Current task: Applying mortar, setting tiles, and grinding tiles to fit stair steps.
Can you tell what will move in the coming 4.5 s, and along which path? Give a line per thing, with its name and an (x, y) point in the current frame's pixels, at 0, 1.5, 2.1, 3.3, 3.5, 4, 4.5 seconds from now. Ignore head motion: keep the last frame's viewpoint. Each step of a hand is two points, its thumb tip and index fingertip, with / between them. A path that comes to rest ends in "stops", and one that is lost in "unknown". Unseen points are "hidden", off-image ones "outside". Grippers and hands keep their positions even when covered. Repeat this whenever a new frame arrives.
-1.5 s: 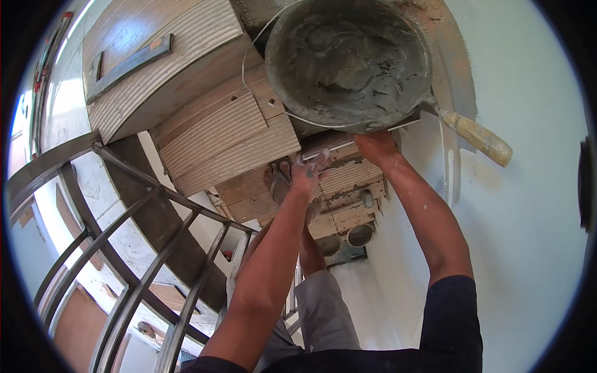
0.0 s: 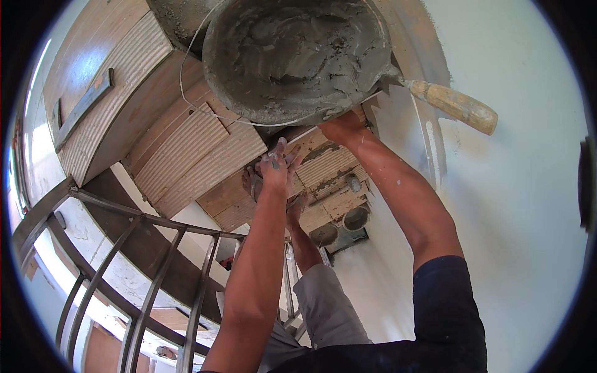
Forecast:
cut wood-look ceramic tile: (311, 137) (310, 135) (312, 131) (310, 127) (314, 125) (312, 128) (319, 126)
left hand: (281, 141)/(279, 142) (288, 154)/(281, 144) (282, 165)/(275, 150) (317, 153)/(279, 148) (312, 150)/(279, 148) (281, 140)/(271, 148) (276, 141)/(273, 146)
right hand: (316, 115)/(313, 101) (319, 108)/(319, 91) (321, 115)/(321, 110) (333, 116)/(322, 110) (337, 115)/(324, 107) (322, 115)/(322, 110) (337, 112)/(328, 107)

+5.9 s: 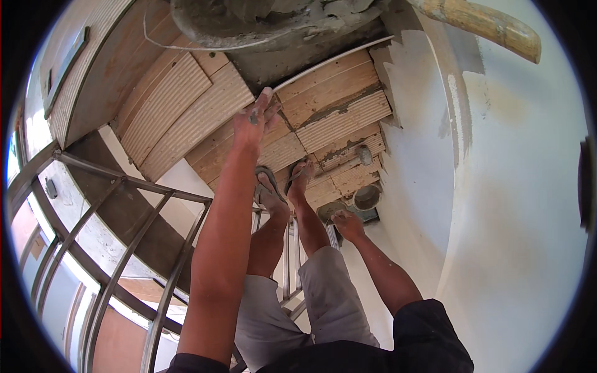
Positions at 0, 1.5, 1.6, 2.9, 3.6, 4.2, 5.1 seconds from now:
cut wood-look ceramic tile: (328, 73) (276, 160) (279, 162) (338, 182) (334, 172) (339, 171) (336, 168)
metal hatchet: (64, 70) (64, 70) (64, 70) (354, 126) (368, 84) (363, 91) (365, 114)
left hand: (267, 93)/(266, 97) (274, 168)/(289, 167) (271, 175)/(285, 173) (358, 208)/(345, 208) (355, 209)/(342, 213) (357, 208)/(344, 212) (355, 203)/(343, 207)
right hand: (333, 218)/(338, 215) (292, 172)/(301, 182) (276, 177)/(288, 182) (402, 158)/(423, 125) (403, 95)/(424, 83) (407, 94)/(426, 81) (419, 112)/(435, 87)

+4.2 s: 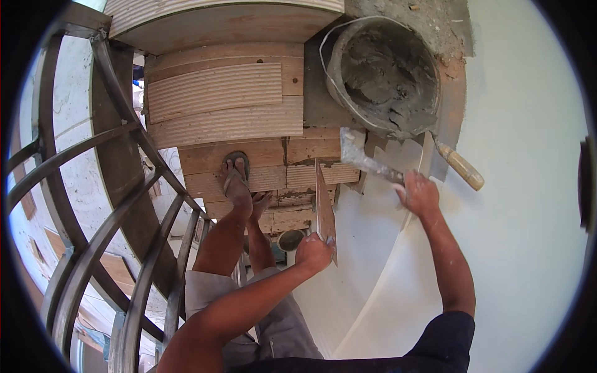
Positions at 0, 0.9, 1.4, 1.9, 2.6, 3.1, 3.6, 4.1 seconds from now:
cut wood-look ceramic tile: (325, 210) (322, 207) (323, 205) (310, 209) (313, 206) (306, 204) stops
metal hatchet: (371, 164) (369, 180) (364, 183) (353, 190) (392, 150) (384, 152) (375, 160) (363, 159)
left hand: (332, 241)/(316, 242) (331, 236)/(316, 238) (334, 237)/(319, 239) (324, 233)/(310, 237) (325, 232)/(313, 232) (323, 228)/(309, 227) stops
right hand: (398, 178)/(411, 174) (403, 191)/(417, 180) (401, 184)/(412, 171) (390, 192)/(402, 176) (400, 165)/(415, 158) (404, 168)/(420, 164) (397, 177)/(413, 168) (393, 174)/(410, 167)

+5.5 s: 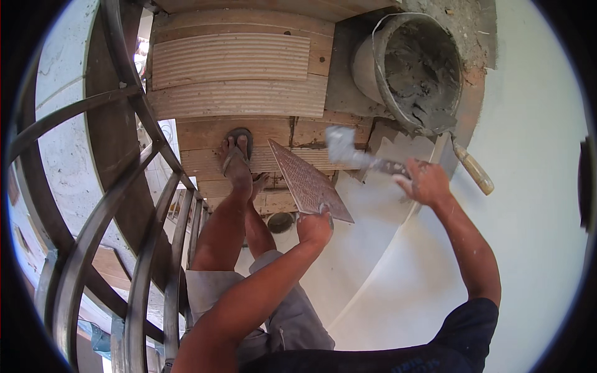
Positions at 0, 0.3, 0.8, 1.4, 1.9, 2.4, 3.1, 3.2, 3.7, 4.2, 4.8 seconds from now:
metal hatchet: (366, 159) (409, 142) (397, 141) (375, 165) (362, 176) (361, 178) (424, 141) (404, 147) (406, 145) (393, 143) (374, 168)
left hand: (329, 211)/(316, 213) (331, 209)/(320, 217) (328, 207)/(319, 214) (324, 205)/(320, 216) (326, 206)/(316, 214) (321, 206)/(320, 206) (323, 202)/(323, 198) (324, 206)/(324, 202) (318, 204)/(319, 207) (323, 199)/(325, 211) (322, 198)/(320, 205)
right hand: (400, 175)/(415, 165) (418, 156)/(434, 155) (415, 162)/(432, 161) (408, 180)/(424, 169) (402, 188)/(417, 172) (404, 187)/(419, 172) (425, 160)/(442, 161) (418, 167)/(436, 164) (420, 164)/(437, 161) (415, 158)/(432, 154) (409, 179)/(423, 168)

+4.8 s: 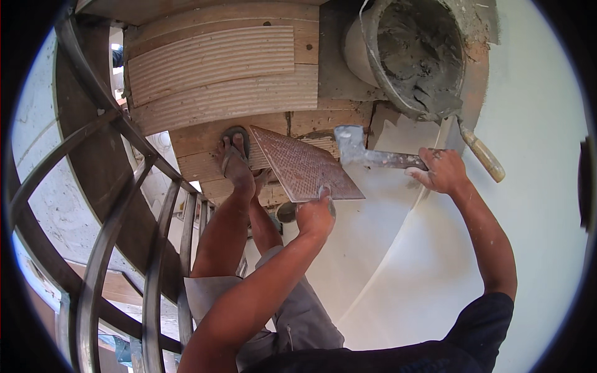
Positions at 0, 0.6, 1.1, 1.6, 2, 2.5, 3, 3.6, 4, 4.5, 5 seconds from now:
cut wood-look ceramic tile: (304, 168) (313, 168) (315, 170) (309, 171) (312, 170) (316, 173) (312, 170) (314, 175) (320, 173) (314, 173) (320, 174)
metal hatchet: (376, 156) (424, 125) (420, 120) (411, 119) (417, 128) (425, 125) (425, 119) (415, 130) (420, 133) (380, 168) (420, 128)
left hand: (325, 192)/(323, 197) (329, 197)/(327, 203) (333, 200)/(326, 204) (327, 193)/(324, 203) (329, 196)/(327, 202) (331, 201)/(329, 206) (323, 199)/(323, 194) (335, 204)/(329, 205) (334, 195)/(336, 209) (330, 194)/(329, 204) (334, 195)/(334, 204)
right hand: (414, 166)/(427, 153) (425, 145)/(441, 151) (427, 140)/(443, 146) (426, 135)/(444, 146) (428, 145)/(441, 141) (434, 146)/(445, 138) (427, 140)/(443, 139) (429, 149)/(447, 148) (426, 152)/(443, 154) (402, 198)/(415, 195) (423, 148)/(437, 151)

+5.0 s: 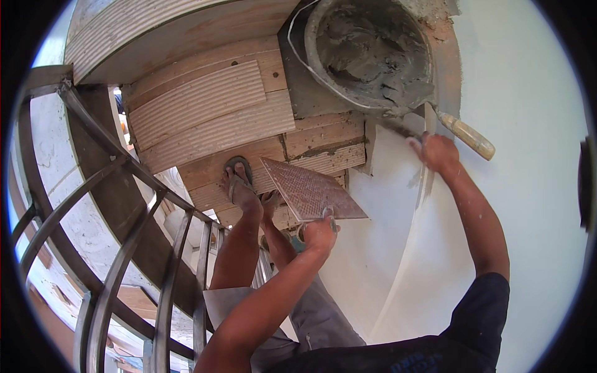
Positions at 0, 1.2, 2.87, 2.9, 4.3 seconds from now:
cut wood-look ceramic tile: (312, 191) (303, 194) (278, 219) (278, 224) (299, 206)
metal hatchet: (396, 127) (360, 149) outside stops
left hand: (327, 209)/(330, 217) (324, 210)/(328, 224) (313, 227)/(309, 221) (306, 229)/(304, 224) (303, 227)/(301, 233)
right hand: (405, 146)/(422, 145) (391, 164)/(410, 157) (186, 42)/(206, 23) (181, 83)/(196, 63) (320, 133)/(333, 115)

